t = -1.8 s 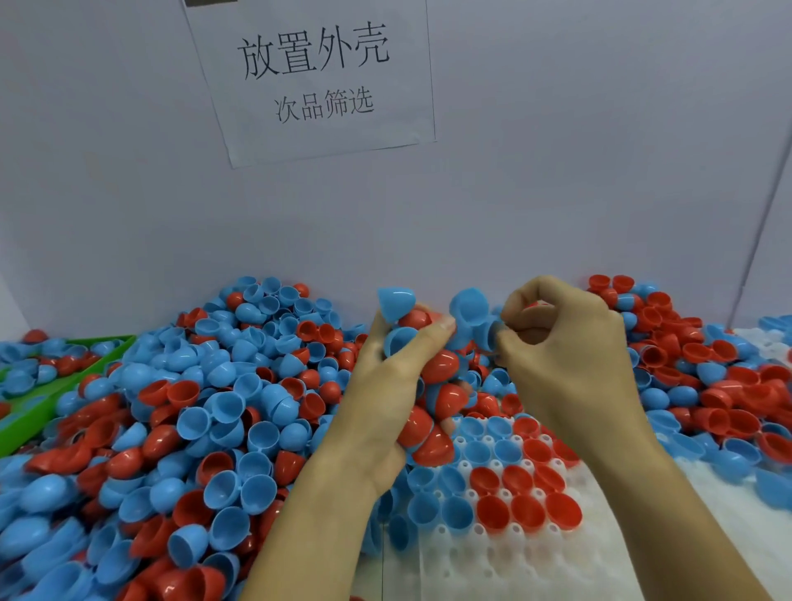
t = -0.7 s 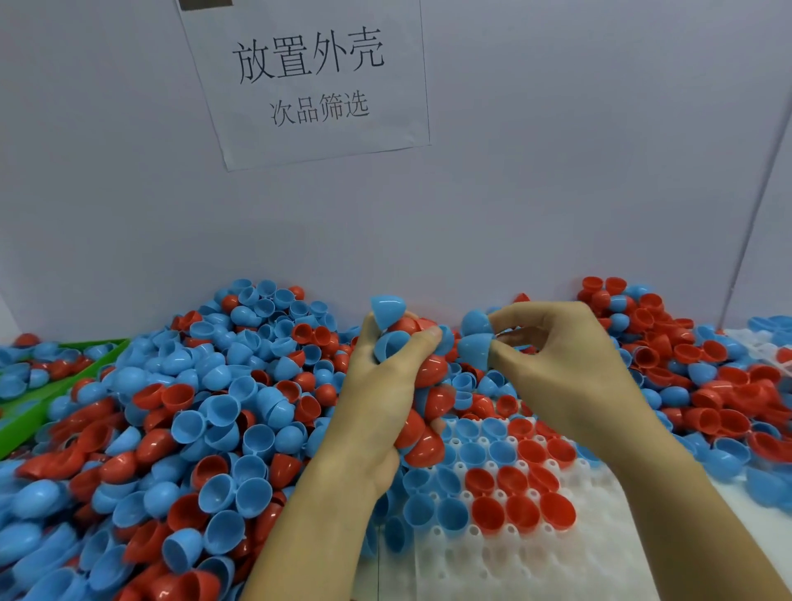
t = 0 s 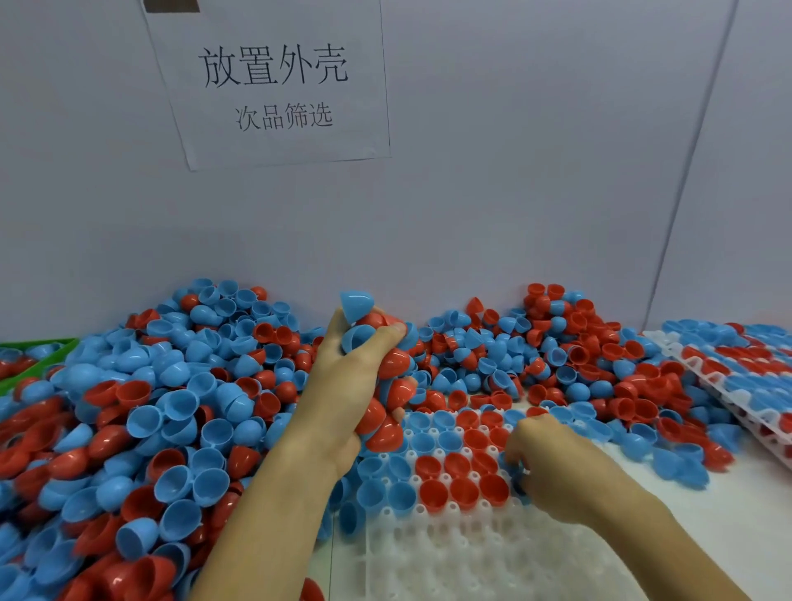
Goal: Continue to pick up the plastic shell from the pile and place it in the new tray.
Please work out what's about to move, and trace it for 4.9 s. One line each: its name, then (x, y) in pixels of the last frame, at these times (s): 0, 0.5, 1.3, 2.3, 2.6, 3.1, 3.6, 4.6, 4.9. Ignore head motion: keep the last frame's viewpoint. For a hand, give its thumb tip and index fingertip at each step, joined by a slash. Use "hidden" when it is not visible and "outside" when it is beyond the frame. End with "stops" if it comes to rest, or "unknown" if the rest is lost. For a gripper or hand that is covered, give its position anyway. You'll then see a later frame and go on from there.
handful of red and blue plastic shells: (381, 374) (383, 377) (406, 376) (395, 386) (392, 388) (418, 393) (431, 399) (410, 378) (415, 379)
blue plastic shell: (356, 305) (362, 308) (431, 323) (427, 319) (436, 333) (548, 424) (540, 460) stops
blue plastic shell: hidden hidden hidden (433, 346) (433, 368) (560, 447) (554, 486) stops
left hand: (404, 319)/(394, 310) (404, 325)/(396, 315) (448, 352)/(445, 343) (422, 335)/(419, 339) (420, 341)/(418, 346) (450, 346)/(447, 345) (454, 337)/(461, 344) (416, 313)/(416, 320) (428, 312)/(424, 319)
right hand: (518, 475)/(510, 470) (460, 360)/(448, 358) (430, 317)/(428, 305) (432, 329)/(434, 305) (431, 355)/(426, 343) (550, 435)/(538, 425) (550, 451)/(518, 427) (464, 337)/(452, 335) (456, 323)/(457, 354)

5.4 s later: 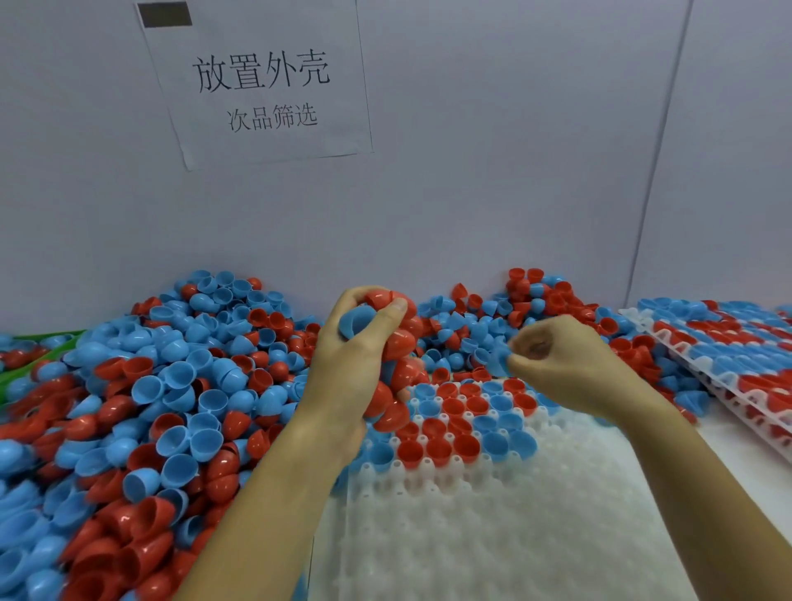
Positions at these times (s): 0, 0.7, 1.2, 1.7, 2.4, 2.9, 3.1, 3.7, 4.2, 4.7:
handful of red and blue plastic shells: (390, 359) (338, 477) (353, 490) (366, 492) (358, 498) (359, 497) (357, 499) (356, 500) (361, 503) (369, 506)
blue plastic shell: (507, 361) (544, 436) (546, 441) (548, 448) stops
red plastic shell: hidden (374, 446) (385, 463) (409, 449) (403, 448) (405, 455) (444, 428) (562, 427) stops
red plastic shell: hidden hidden hidden (385, 489) (394, 484) (403, 491) (448, 463) (576, 449) stops
left hand: (405, 298)/(403, 304) (352, 428)/(360, 410) (368, 433)/(378, 418) (376, 435)/(387, 426) (373, 434)/(375, 437) (372, 433)/(373, 441) (371, 441)/(377, 434) (377, 445)/(381, 430) (380, 444)/(385, 431) (389, 447)/(396, 436)
right hand: (499, 357)/(498, 349) (550, 429)/(530, 424) (402, 451)/(391, 404) (412, 434)/(406, 407) (419, 427)/(410, 421) (405, 467)/(397, 440) (451, 429)/(440, 413) (576, 433)/(551, 417) (576, 405)/(551, 389) (402, 438)/(390, 424)

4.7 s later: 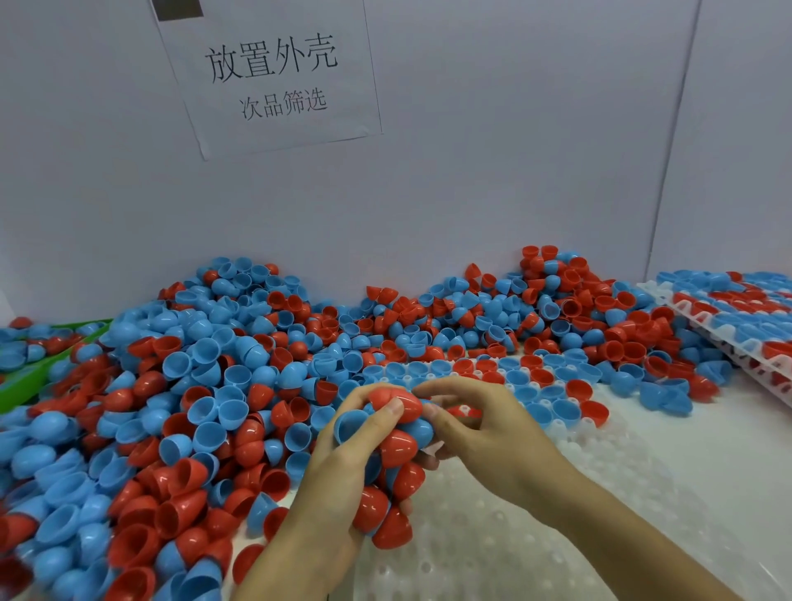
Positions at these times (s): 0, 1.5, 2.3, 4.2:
handful of red and blue plastic shells: (389, 461) (373, 452) (361, 447) (361, 451)
blue plastic shell: (418, 432) (419, 440) (458, 423) (614, 402)
left hand: (406, 405)/(413, 398) (383, 396)/(395, 393) (363, 387)/(391, 390) (368, 395)/(393, 402)
right hand: (419, 403)/(407, 390) (423, 428)/(407, 381) (434, 437)/(463, 441) (618, 401)/(597, 387)

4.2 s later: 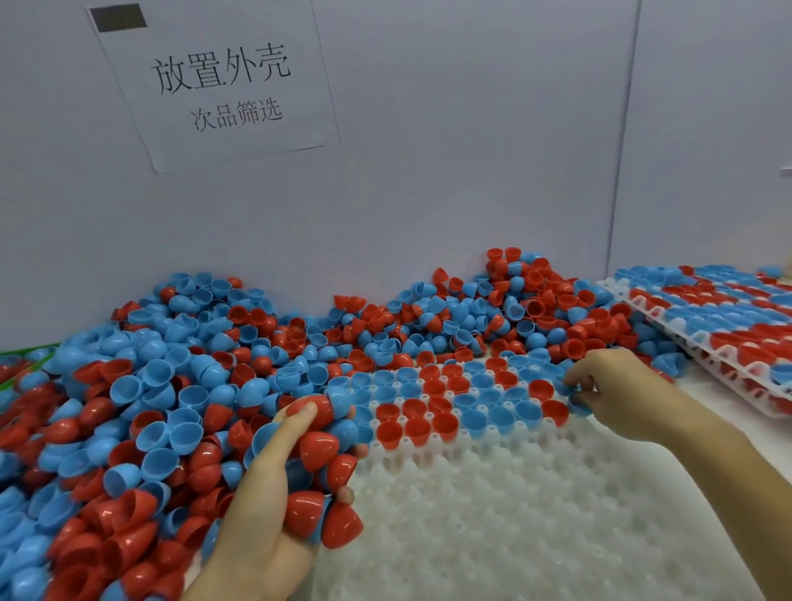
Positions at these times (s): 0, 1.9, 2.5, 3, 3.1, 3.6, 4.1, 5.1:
handful of red and blue plastic shells: (317, 468) (300, 461) (300, 467) (332, 477) (333, 477) (314, 465) (313, 466) (261, 447)
blue plastic shell: (575, 399) (145, 61) hidden hidden hidden hidden hidden hidden
red plastic shell: hidden hidden hidden (342, 415) (351, 415) (362, 403) (333, 444) (317, 442)
red plastic shell: hidden hidden hidden hidden hidden hidden (325, 397) (261, 381)
left hand: (325, 410)/(349, 415) (310, 409)/(331, 405) (307, 404)/(326, 398) (337, 407)/(349, 411) (336, 407)/(349, 406) (306, 395)/(312, 396) (310, 396)/(316, 402) (237, 385)/(257, 388)
right hand: (579, 398)/(559, 385) (139, 174)/(235, 83) (295, 399)/(280, 385) (359, 426)/(338, 398) (357, 431)/(345, 403) (343, 413)/(367, 427) (337, 431)/(331, 451) (321, 450)/(321, 454)

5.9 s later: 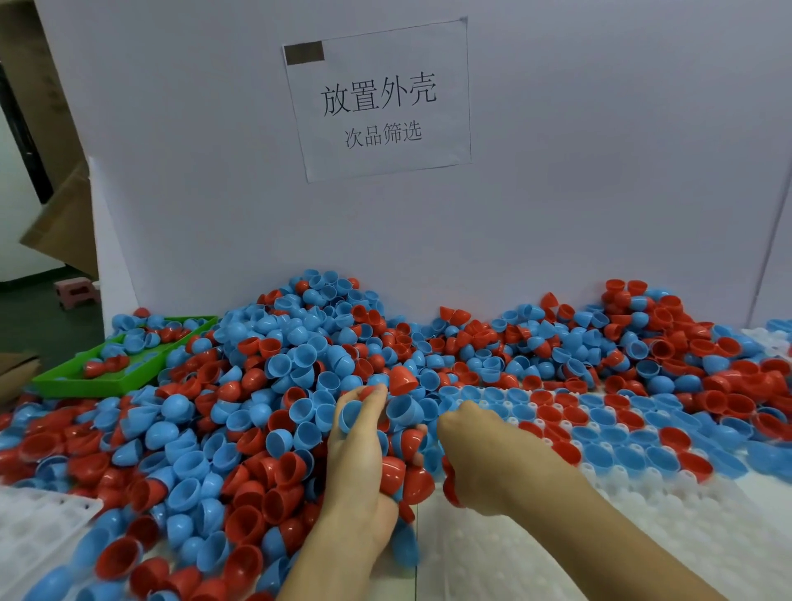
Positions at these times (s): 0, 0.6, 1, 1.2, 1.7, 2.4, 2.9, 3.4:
handful of red and blue plastic shells: (397, 441) (397, 442) (427, 453) (441, 470) (437, 472) (417, 460) (408, 455) (419, 457)
red plastic shell: (402, 380) (402, 381) (440, 394) (469, 413) (469, 412) (491, 409) (480, 471) (480, 473)
red plastic shell: hidden hidden hidden hidden hidden (504, 442) (484, 500) (485, 500)
blue plastic shell: hidden hidden (385, 423) (407, 426) (406, 425) (382, 417) (374, 415) (382, 416)
left hand: (384, 382)/(390, 387) (383, 381)/(389, 387) (425, 395)/(427, 399) (450, 403)/(450, 410) (449, 413)/(458, 405) (429, 400)/(433, 399) (419, 394)/(421, 396) (429, 409)/(432, 401)
right hand: (450, 468)/(441, 448) (445, 473)/(432, 443) (460, 414)/(459, 397) (469, 428)/(461, 383) (476, 406)/(473, 411) (494, 429)/(485, 419) (474, 477)/(474, 474) (478, 443)/(462, 436)

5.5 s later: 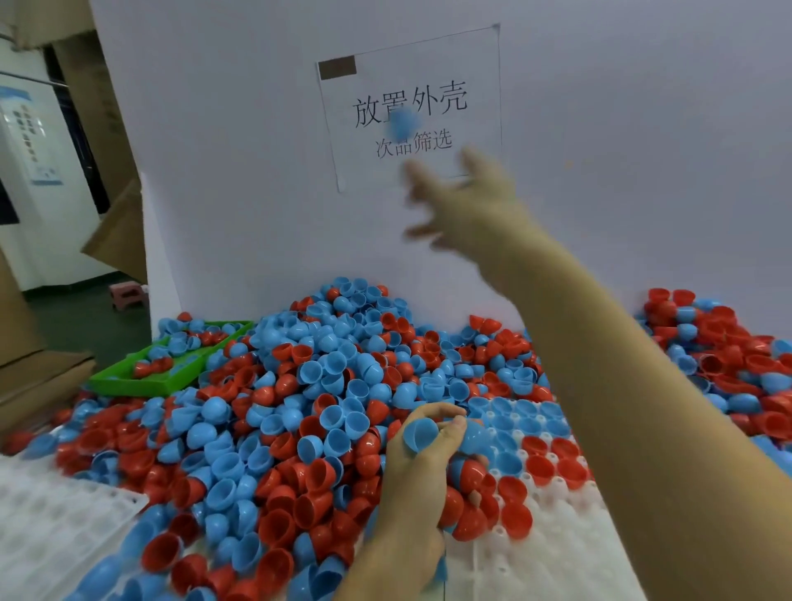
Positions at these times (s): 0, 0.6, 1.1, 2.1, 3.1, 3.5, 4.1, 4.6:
handful of red and blue plastic shells: (455, 477) (450, 479) (446, 483) (446, 477) (479, 478) (470, 473) (469, 469) (460, 480)
blue plastic shell: (421, 434) (414, 435) (414, 435) (408, 432) (477, 465) (472, 458) (495, 437) (499, 448)
left hand: (464, 420)/(470, 417) (457, 416)/(465, 420) (454, 418)/(462, 410) (449, 421)/(453, 414) (516, 476)/(492, 465) (500, 460)/(481, 459) (514, 440)/(508, 418) (495, 416)/(509, 439)
right hand: (397, 175)/(429, 167) (450, 439)/(441, 412) (470, 431)/(473, 407) (365, 280)/(378, 235) (474, 453)/(469, 446) (485, 453)/(469, 439) (518, 441)/(520, 435) (488, 466)/(489, 438)

